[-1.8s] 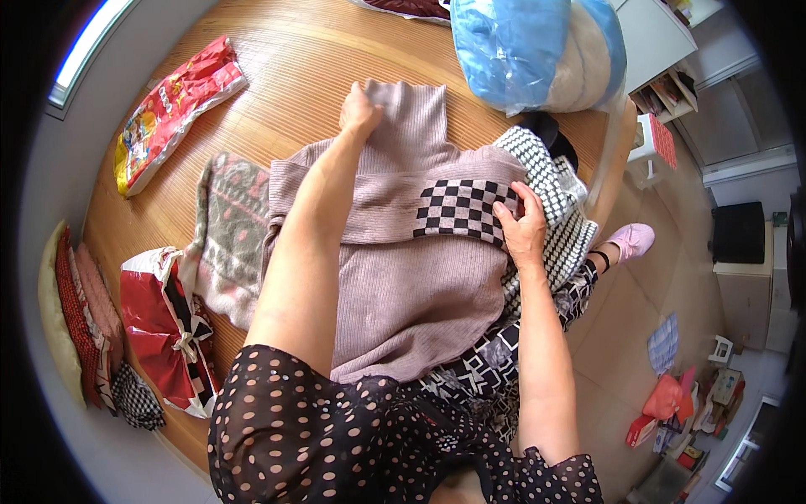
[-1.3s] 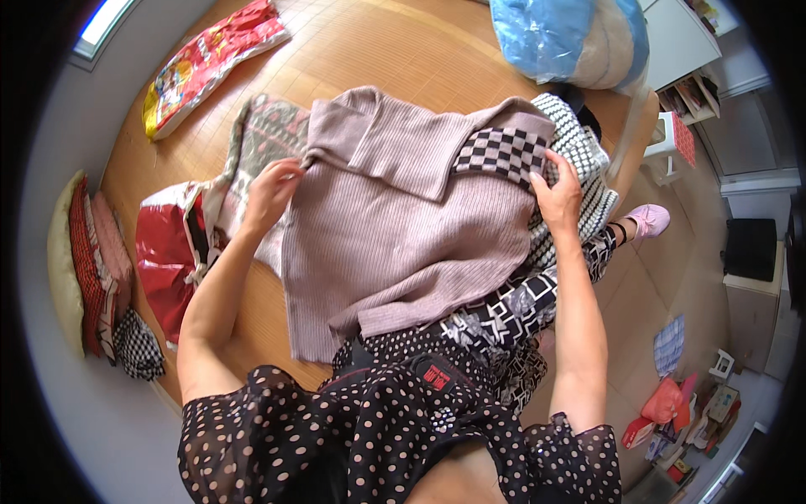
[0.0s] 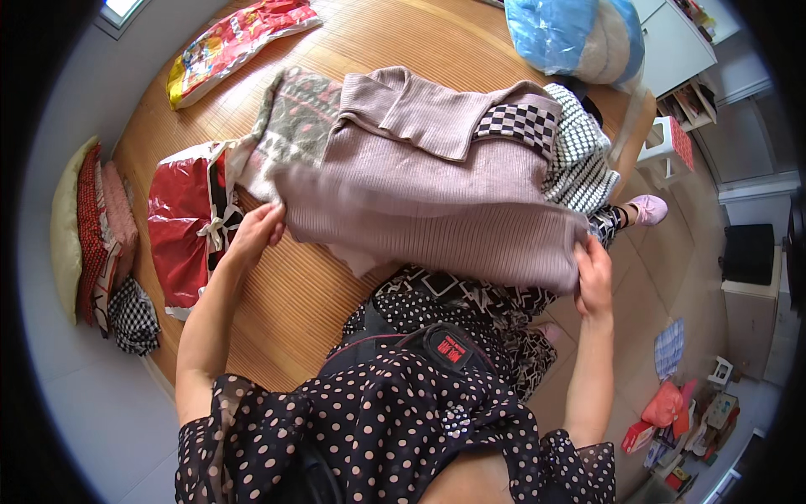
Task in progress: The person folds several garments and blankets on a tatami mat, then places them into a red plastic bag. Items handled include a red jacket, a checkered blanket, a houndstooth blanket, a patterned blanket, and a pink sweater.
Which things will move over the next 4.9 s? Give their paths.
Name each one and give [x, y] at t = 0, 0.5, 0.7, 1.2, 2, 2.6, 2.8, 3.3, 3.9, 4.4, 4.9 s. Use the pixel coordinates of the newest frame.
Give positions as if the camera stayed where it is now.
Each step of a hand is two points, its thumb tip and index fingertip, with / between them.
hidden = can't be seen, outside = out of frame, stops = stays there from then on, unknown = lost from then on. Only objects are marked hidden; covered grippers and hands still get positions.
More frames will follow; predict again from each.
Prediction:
pink ribbed sweater: [438, 189] [443, 163] [449, 117] [459, 100] [528, 160] [509, 127] stops
gray and pink patterned blanket: [290, 126] [290, 126] [290, 126] [290, 126] [290, 126] [341, 169] [343, 158] [357, 157] [357, 155] [368, 112] [356, 149]
left hand: [282, 208]/[286, 219] [312, 238]/[317, 235] [278, 155]/[284, 149] [350, 129]/[335, 116] [450, 187]/[440, 156] [292, 211]/[292, 212] [319, 183]/[317, 186] [276, 185]/[270, 187] [260, 125]/[259, 126] [242, 61]/[246, 49] [227, 109]/[234, 108]
right hand: [576, 242]/[569, 230] [548, 282]/[541, 260] [588, 201]/[584, 191] [563, 128]/[557, 139] [615, 228]/[616, 222] [448, 228]/[446, 207] [457, 179]/[458, 154] [476, 194]/[485, 188] [435, 213]/[436, 209] [518, 156]/[513, 126] [458, 224]/[454, 205]

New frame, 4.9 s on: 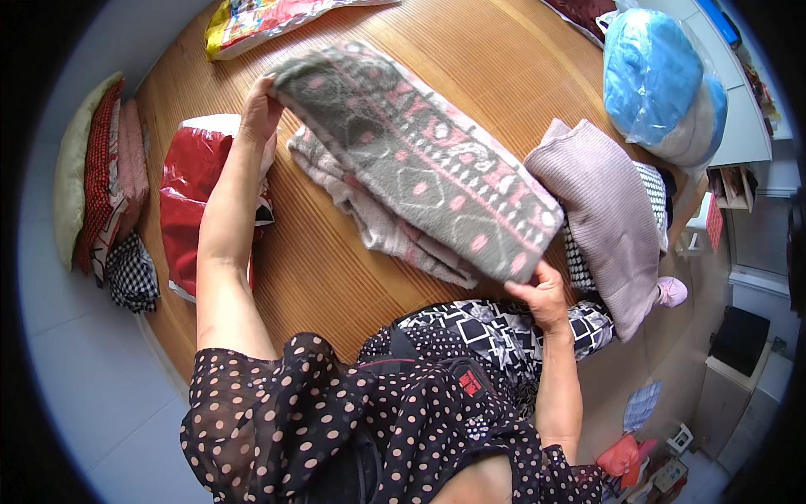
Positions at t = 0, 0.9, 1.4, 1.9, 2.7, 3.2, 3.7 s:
pink ribbed sweater: [608, 214] [610, 222] [634, 234] [415, 189] [452, 177] [574, 234] [610, 209]
gray and pink patterned blanket: [416, 170] [422, 178] [411, 174] [411, 174] [387, 236] [399, 180] [491, 176]
left hand: [269, 77]/[277, 77] [506, 187]/[504, 181] [570, 138]/[565, 126] [300, 117]/[281, 108] [311, 144]/[325, 148] [400, 190]/[422, 181] [485, 244]/[501, 206]
right hand: [506, 285]/[505, 262] [638, 307]/[641, 309] [664, 299]/[659, 285] [483, 253]/[495, 240] [512, 218]/[516, 190] [637, 266]/[670, 253] [487, 177]/[530, 136]

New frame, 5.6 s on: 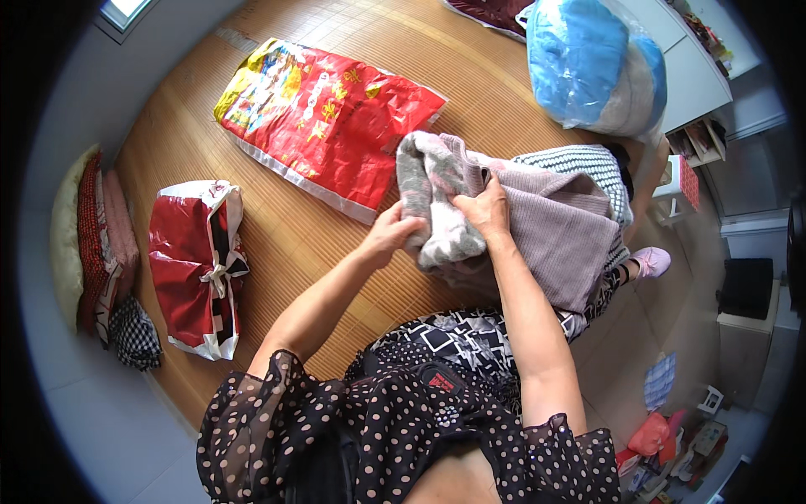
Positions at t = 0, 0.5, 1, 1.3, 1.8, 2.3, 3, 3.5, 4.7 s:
pink ribbed sweater: [548, 229] [558, 237] [565, 233] [594, 250] [582, 248] [570, 247] [581, 253] [555, 239] [548, 239]
gray and pink patterned blanket: [435, 202] [466, 211] [468, 217] [510, 227] [557, 244] [491, 240] [499, 230] [469, 226] [461, 224]
red and yellow printed plastic bag: [325, 123] [325, 123] [318, 113] [336, 130] [371, 165] [364, 144] [366, 157] [362, 146] [351, 146]
left hand: [423, 220]/[425, 205] [465, 245]/[463, 229] [366, 163]/[364, 149] [374, 182]/[368, 179] [412, 212]/[414, 215] [383, 154]/[387, 155] [407, 200]/[409, 203] [422, 206]/[429, 194] [410, 191]/[406, 185]
right hand: [455, 197]/[487, 168] [465, 209]/[501, 172] [479, 210]/[506, 183] [536, 222]/[545, 198] [591, 241]/[613, 208] [500, 239]/[524, 210] [523, 235]/[542, 210] [474, 241]/[508, 221] [466, 259]/[492, 241]

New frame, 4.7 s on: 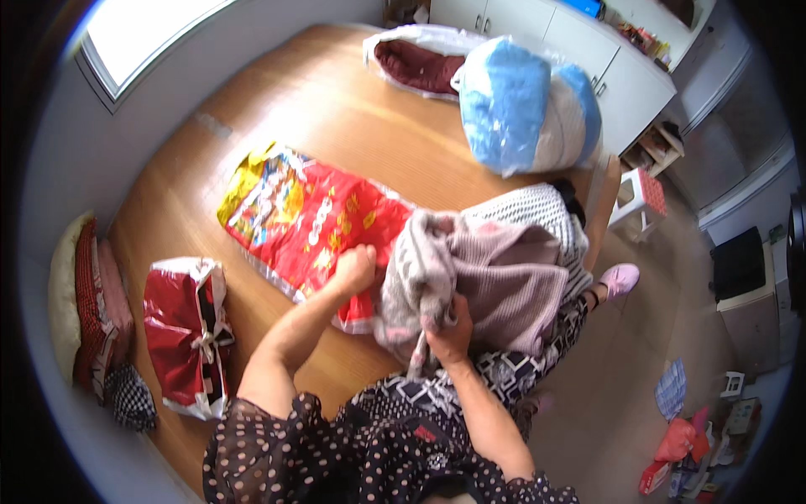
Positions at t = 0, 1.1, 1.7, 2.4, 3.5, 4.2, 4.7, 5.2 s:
pink ribbed sweater: [506, 283] [494, 288] [487, 293] [399, 283] [387, 288] stops
gray and pink patterned blanket: [413, 283] [397, 295] [478, 227] hidden [428, 337] stops
red and yellow printed plastic bag: [315, 227] [322, 225] [322, 226] [299, 210] [282, 193] stops
black and white houndstooth blanket: [535, 212] [535, 212] [535, 212] [535, 212] [521, 224] [520, 220] [550, 252] [511, 328]
left hand: [371, 262]/[367, 258] [365, 298]/[366, 282] [374, 268]/[373, 254] [350, 284]/[357, 265] [413, 175]/[408, 182] [429, 176]/[431, 180] [447, 178]/[447, 173] [398, 267]/[394, 261]
right hand: [419, 313]/[442, 294] [403, 318]/[420, 283] [390, 304]/[384, 291] [420, 295]/[423, 288] [547, 295]/[558, 293] [524, 300]/[550, 299] [616, 288]/[616, 267] [590, 343]/[585, 341]

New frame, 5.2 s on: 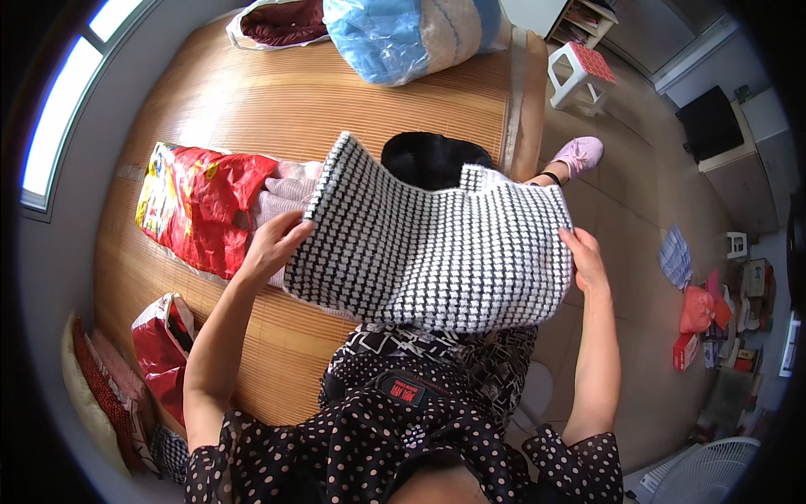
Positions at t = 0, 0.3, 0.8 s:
black and white houndstooth blanket: [428, 246] [461, 241] [440, 246]
left hand: [307, 223]/[308, 217] [335, 277]/[341, 255] [305, 231]/[314, 230]
right hand: [560, 231]/[555, 230] [575, 251]/[569, 229] [560, 246]/[554, 236]

